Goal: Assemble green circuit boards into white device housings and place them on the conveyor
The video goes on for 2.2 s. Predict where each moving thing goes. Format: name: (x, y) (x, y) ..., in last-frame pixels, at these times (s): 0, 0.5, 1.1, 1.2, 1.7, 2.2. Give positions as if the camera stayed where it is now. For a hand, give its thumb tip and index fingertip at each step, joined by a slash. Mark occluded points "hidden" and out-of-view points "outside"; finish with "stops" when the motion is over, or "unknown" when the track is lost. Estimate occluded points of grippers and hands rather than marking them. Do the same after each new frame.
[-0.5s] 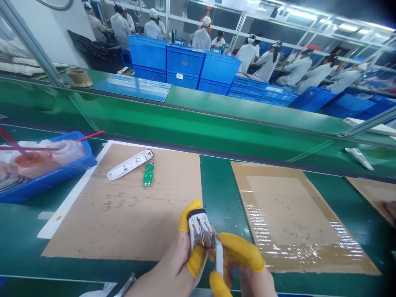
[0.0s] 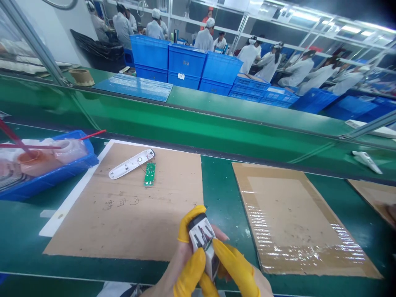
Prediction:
white device housing with black tip: (203, 243) (199, 240) (209, 244) (214, 243) (230, 257) (223, 263)
green circuit board with display: (213, 256) (205, 252) (215, 253) (219, 251) (232, 260) (228, 261)
left hand: (202, 242)/(219, 230) (195, 224)/(213, 218) (207, 205)/(231, 214) (212, 203)/(236, 215) (235, 222)/(249, 230) (227, 220)/(237, 217)

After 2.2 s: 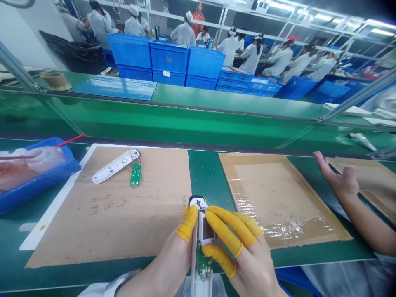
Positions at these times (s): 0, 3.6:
white device housing with black tip: (201, 246) (195, 224)
green circuit board with display: (206, 243) (197, 223)
left hand: (202, 205)/(217, 203) (198, 194)/(204, 198)
right hand: (213, 239)/(211, 219) (207, 267)/(189, 232)

